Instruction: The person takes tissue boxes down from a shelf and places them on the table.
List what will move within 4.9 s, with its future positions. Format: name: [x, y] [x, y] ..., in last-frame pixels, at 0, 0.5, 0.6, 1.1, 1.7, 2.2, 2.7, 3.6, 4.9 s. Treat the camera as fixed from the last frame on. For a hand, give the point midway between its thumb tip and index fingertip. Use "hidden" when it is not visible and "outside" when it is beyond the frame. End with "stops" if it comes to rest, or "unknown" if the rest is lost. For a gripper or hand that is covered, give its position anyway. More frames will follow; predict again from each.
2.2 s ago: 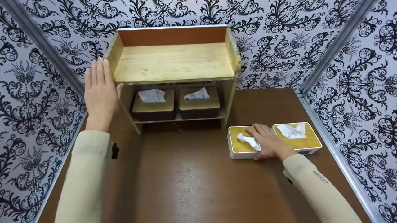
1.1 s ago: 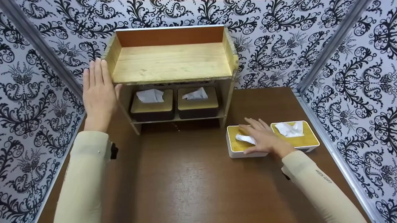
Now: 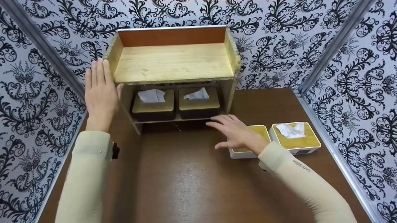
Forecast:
right hand: [212, 137] [202, 127] [201, 124] [194, 112] [191, 106] [189, 106] [188, 105] [188, 106] [187, 110]

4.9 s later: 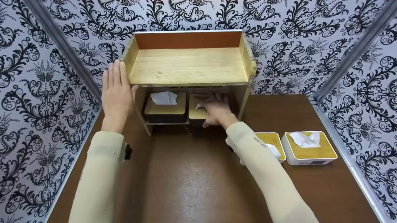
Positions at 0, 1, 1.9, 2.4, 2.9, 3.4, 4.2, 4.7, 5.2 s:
dark tissue box with wooden lid: [209, 108] [208, 113] [210, 121] [209, 127] [209, 135] [210, 144] [214, 149] stops
right hand: [199, 114] [197, 119] [199, 128] [200, 134] [200, 142] [200, 151] [204, 155] stops

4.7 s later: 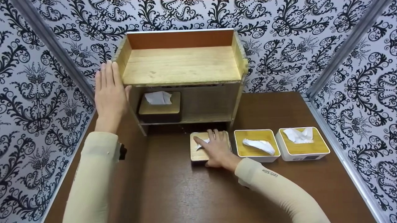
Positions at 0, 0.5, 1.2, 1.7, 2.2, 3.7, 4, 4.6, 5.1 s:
right hand: [201, 153] [202, 153] [202, 153] [202, 153] [198, 149] [174, 124] [172, 119] [166, 112] [162, 110]

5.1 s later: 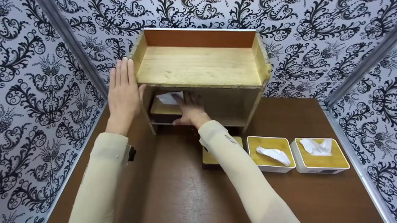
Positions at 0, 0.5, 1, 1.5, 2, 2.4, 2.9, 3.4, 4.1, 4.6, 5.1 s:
dark tissue box with wooden lid: [171, 106] [171, 106] [171, 106] [173, 107] [175, 111] [179, 113] [180, 119] [178, 127] [176, 139] [175, 145] [177, 150]
right hand: [174, 111] [169, 110] [169, 110] [169, 111] [171, 116] [175, 118] [177, 124] [175, 133] [173, 146] [172, 151] [174, 155]

